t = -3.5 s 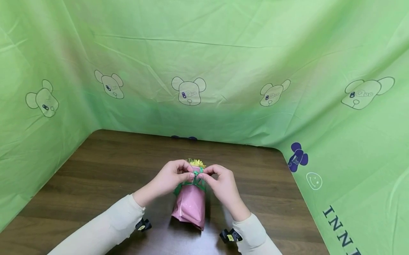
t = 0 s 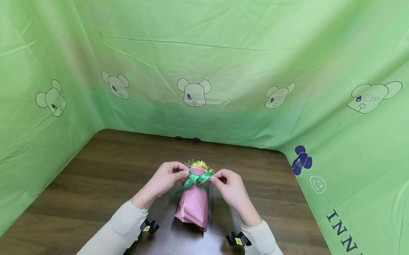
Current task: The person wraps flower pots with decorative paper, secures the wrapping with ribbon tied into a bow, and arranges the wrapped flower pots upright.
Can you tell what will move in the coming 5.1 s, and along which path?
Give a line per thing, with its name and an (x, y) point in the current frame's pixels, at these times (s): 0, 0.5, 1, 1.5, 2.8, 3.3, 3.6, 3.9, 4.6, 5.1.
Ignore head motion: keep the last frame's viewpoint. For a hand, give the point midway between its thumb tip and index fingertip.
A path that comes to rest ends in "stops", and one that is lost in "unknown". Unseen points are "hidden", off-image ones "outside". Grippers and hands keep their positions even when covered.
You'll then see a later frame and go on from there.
left hand: (192, 175) (189, 174) (188, 175) (186, 176) (181, 177) (180, 180) (179, 181) (179, 182) stops
right hand: (216, 181) (218, 182) (219, 183) (221, 185) (224, 186) (226, 187) (226, 188) (226, 187) (227, 190) (228, 191)

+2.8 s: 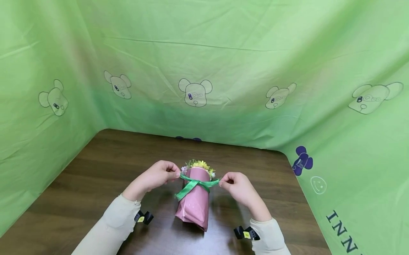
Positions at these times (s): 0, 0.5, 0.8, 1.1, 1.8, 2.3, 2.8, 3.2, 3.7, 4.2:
left hand: (182, 177) (181, 180) (180, 180) (180, 182) (178, 183) (179, 185) (181, 188) (181, 190) (187, 194) (188, 197)
right hand: (224, 186) (226, 187) (227, 187) (227, 187) (228, 190) (229, 191) (226, 195) (223, 199) (214, 202) (209, 201)

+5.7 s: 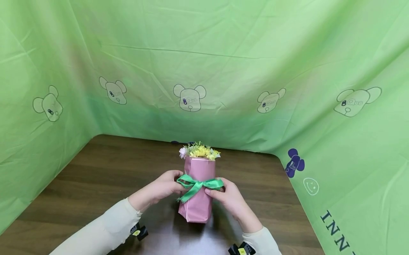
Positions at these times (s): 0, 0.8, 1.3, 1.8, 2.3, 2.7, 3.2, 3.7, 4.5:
flower pot wrapped in pink paper: (198, 186) (201, 179) (203, 176) (204, 178) (202, 183) stops
green satin ribbon: (200, 184) (202, 191) (203, 192) (203, 194) (202, 200) (202, 202) stops
left hand: (191, 187) (196, 181) (197, 175) (196, 175) (195, 180) (198, 183) (199, 186) stops
right hand: (211, 188) (215, 182) (215, 181) (214, 179) (213, 184) (212, 185) (210, 186) (212, 187) (214, 190)

